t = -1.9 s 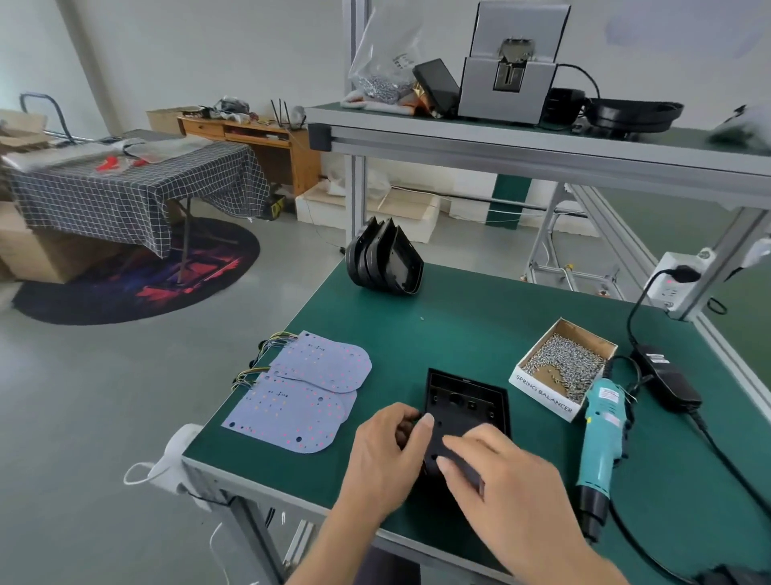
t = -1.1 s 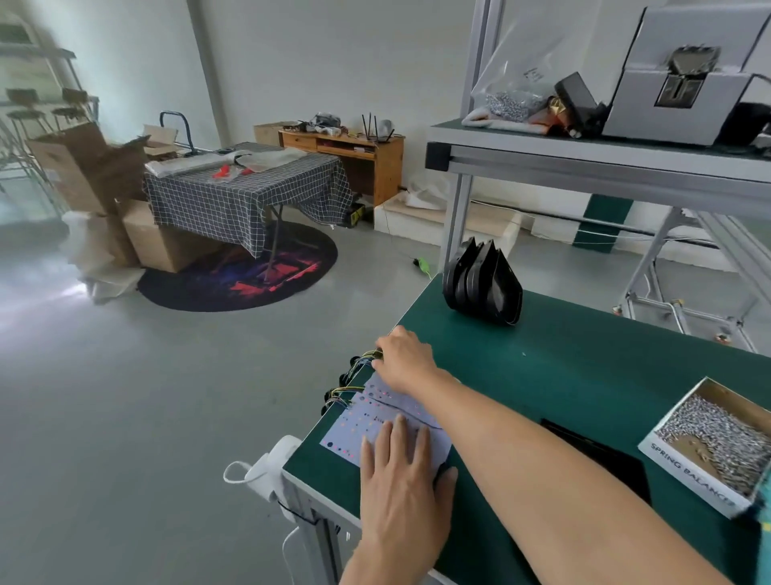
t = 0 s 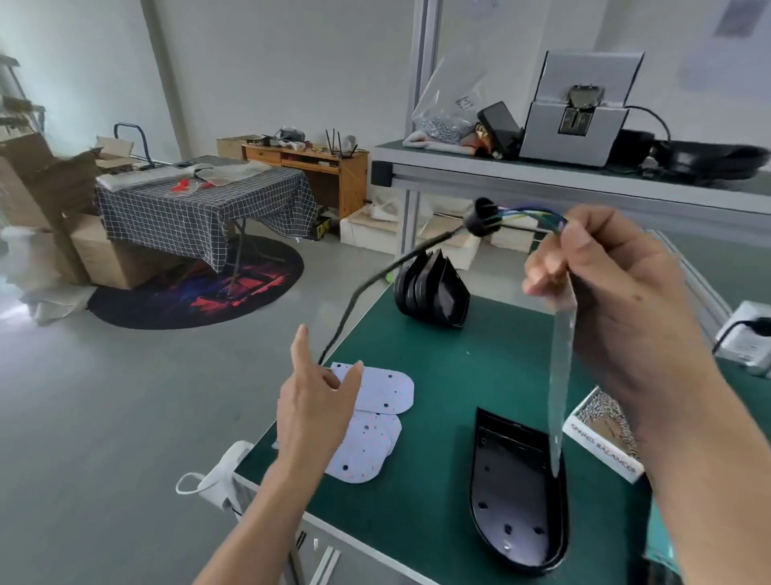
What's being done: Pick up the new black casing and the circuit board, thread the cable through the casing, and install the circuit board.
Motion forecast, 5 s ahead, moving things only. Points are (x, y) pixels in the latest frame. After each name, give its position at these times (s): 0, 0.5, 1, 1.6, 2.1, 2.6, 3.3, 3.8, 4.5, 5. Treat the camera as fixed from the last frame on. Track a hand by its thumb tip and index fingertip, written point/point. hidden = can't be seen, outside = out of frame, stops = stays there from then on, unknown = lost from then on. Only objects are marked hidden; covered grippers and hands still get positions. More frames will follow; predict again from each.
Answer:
black plastic casing: (517, 492) (517, 492) (517, 492) (517, 492) (521, 494) (533, 472) (551, 480) (550, 437) (563, 460) (676, 375)
white circuit board with black cable: (561, 368) hidden hidden (637, 579) (597, 543) (606, 516) (618, 561) (644, 583) outside (729, 570)

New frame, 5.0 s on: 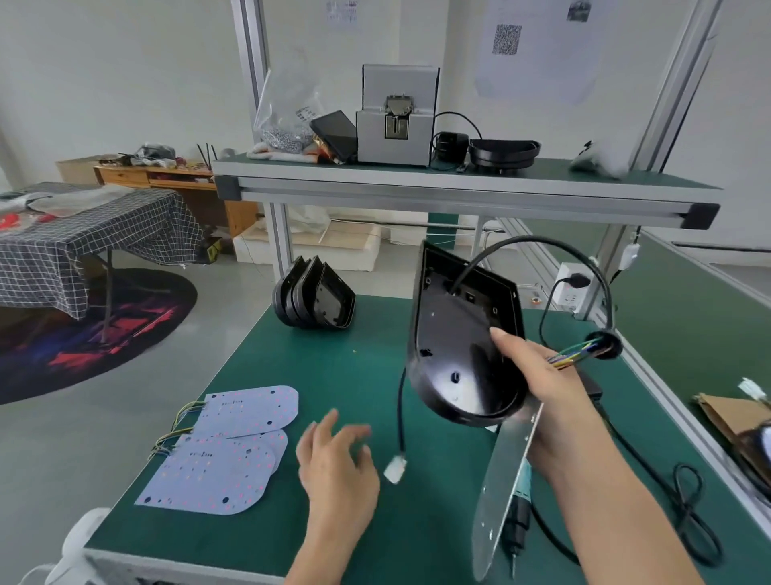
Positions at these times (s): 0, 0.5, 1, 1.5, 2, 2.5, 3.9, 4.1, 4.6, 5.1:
black plastic casing: (465, 335) (458, 329) (424, 372) (435, 408) (429, 431) (428, 433) (436, 434) (441, 435) (432, 440) (428, 432)
white circuit board with black cable: (504, 482) (486, 477) (494, 495) (493, 531) (474, 527) (472, 505) (454, 484) (478, 505) (459, 496) (447, 482)
left hand: (356, 447)/(369, 433) (384, 377)/(401, 397) (374, 310)/(418, 319) (406, 346)/(440, 358) (415, 371)/(445, 381) (421, 376)/(443, 390) (423, 385)/(426, 385) (437, 391)/(441, 375) (430, 389)/(427, 377) (415, 383)/(419, 378)
right hand: (486, 339)/(482, 348) (475, 344)/(463, 341) (446, 374)/(437, 380) (450, 396)/(445, 407) (444, 394)/(454, 373) (439, 376)/(435, 364) (426, 378)/(422, 365) (427, 373)/(425, 372) (430, 373)/(418, 360) (422, 367)/(404, 361)

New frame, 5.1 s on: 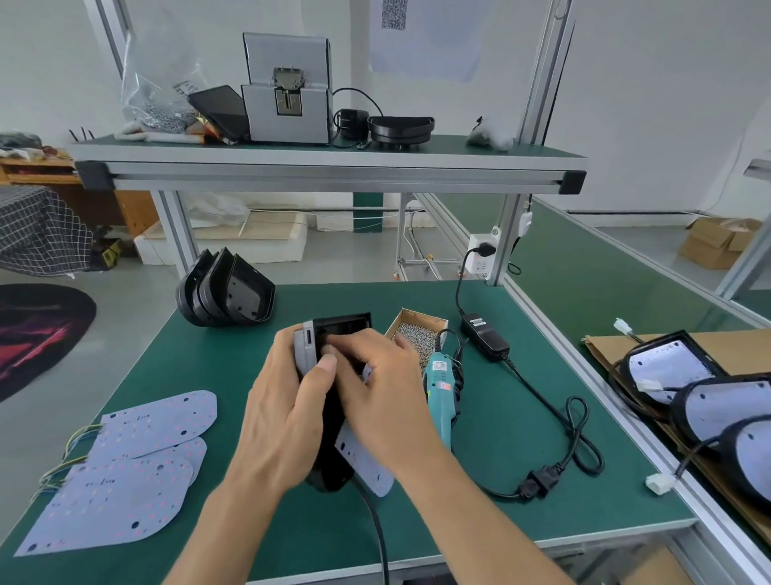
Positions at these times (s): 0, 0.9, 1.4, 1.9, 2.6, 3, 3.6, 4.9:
black plastic casing: (331, 408) (324, 402) (320, 420) (361, 409) (360, 408) (380, 418) (382, 429) (407, 436)
white circuit board with black cable: (364, 452) (383, 438) (401, 448) (367, 411) (359, 410) (374, 418) (380, 429) (411, 436)
left hand: (320, 362)/(326, 358) (300, 343)/(323, 337) (300, 345)/(339, 365) (326, 348)/(356, 369) (315, 341)/(343, 355) (328, 339)/(376, 355) (289, 334)/(357, 340) (353, 350)/(386, 342)
right hand: (331, 347)/(312, 343) (350, 371)/(329, 352) (359, 410)/(346, 381) (351, 342)/(358, 326) (344, 359)/(351, 325) (367, 354)/(382, 306) (381, 363)/(390, 307) (409, 372)/(423, 319)

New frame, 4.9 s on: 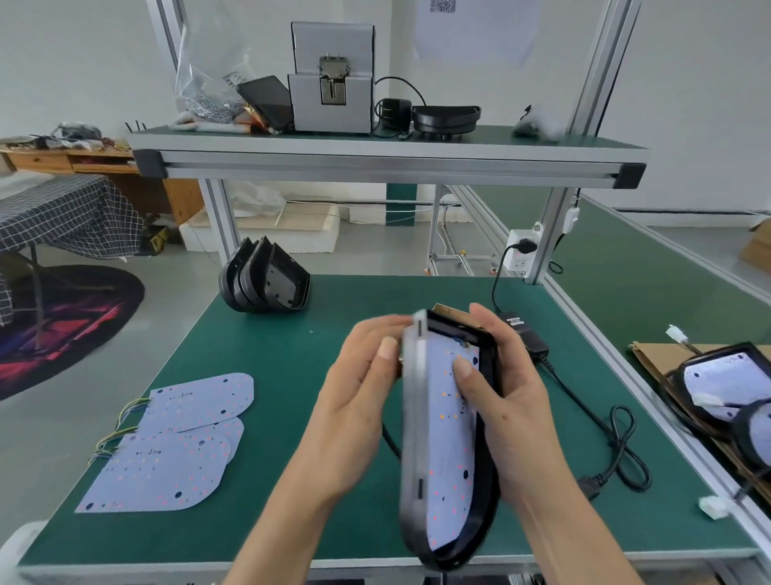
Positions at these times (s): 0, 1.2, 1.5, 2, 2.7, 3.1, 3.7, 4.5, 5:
black plastic casing: (446, 434) (418, 418) (422, 462) (425, 459) (447, 478) (427, 479) (432, 488) (441, 469) (440, 461)
left hand: (393, 343)/(426, 336) (424, 330)/(435, 331) (412, 342)/(422, 322) (405, 343)/(409, 328) (427, 360)/(439, 362) (426, 354)/(437, 351) (427, 355)/(433, 352) (440, 364)/(436, 363) (417, 348)/(421, 348)
right hand: (450, 369)/(466, 315) (446, 347)/(419, 339) (412, 369)/(404, 390) (422, 392)/(416, 398) (448, 409)/(420, 376) (437, 427)/(417, 420) (444, 435)/(414, 427) (457, 443)/(426, 429) (435, 498)/(488, 371)

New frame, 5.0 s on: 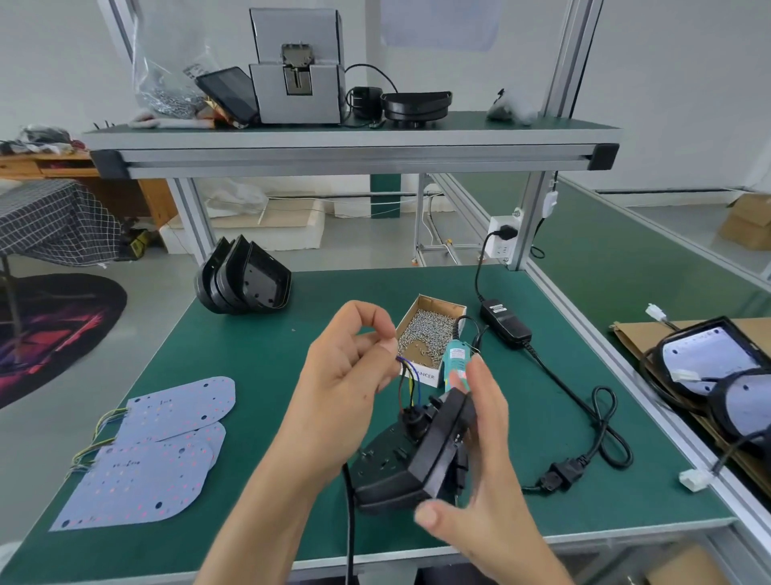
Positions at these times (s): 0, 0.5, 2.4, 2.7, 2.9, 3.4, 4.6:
black plastic casing: (416, 456) (451, 415) hidden (454, 453) (451, 447) (441, 441) (440, 450)
left hand: (389, 342)/(392, 342) (351, 337)/(376, 341) (427, 391)/(416, 374) (437, 387)/(421, 373) (429, 377)/(421, 365) (416, 375)/(418, 361) (415, 388)/(430, 350)
right hand: (411, 494)/(464, 361) (438, 408)/(455, 328) unknown

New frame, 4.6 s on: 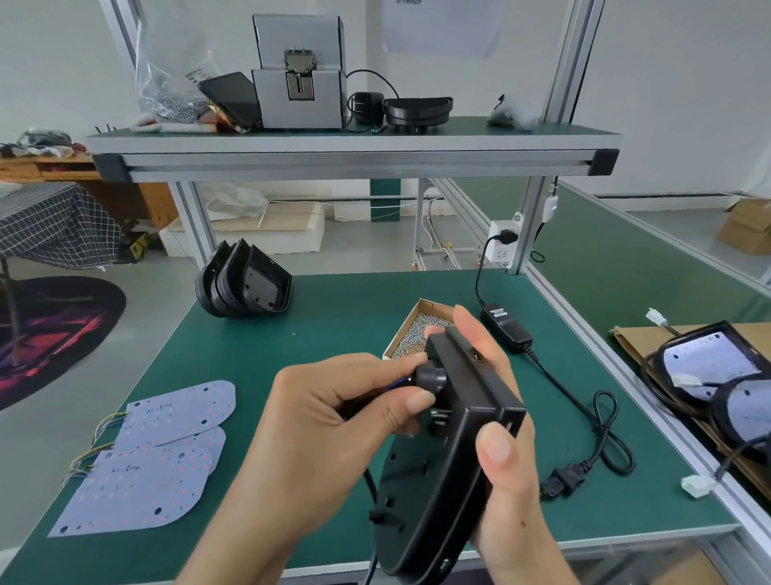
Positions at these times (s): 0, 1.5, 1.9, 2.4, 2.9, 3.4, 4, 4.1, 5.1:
black plastic casing: (443, 456) (444, 459) (450, 454) (447, 460) (444, 467) (448, 472) (443, 464) (438, 449) (409, 434)
left hand: (418, 394)/(433, 355) (421, 385)/(428, 350) (417, 399)/(398, 413) (417, 398)/(366, 428) (421, 404)/(391, 455) (421, 398)/(384, 456) (419, 388)/(426, 455) (397, 374)/(386, 434) (400, 363)/(373, 403)
right hand: (443, 418)/(451, 321) (457, 393)/(443, 314) (457, 424)/(431, 317) unknown

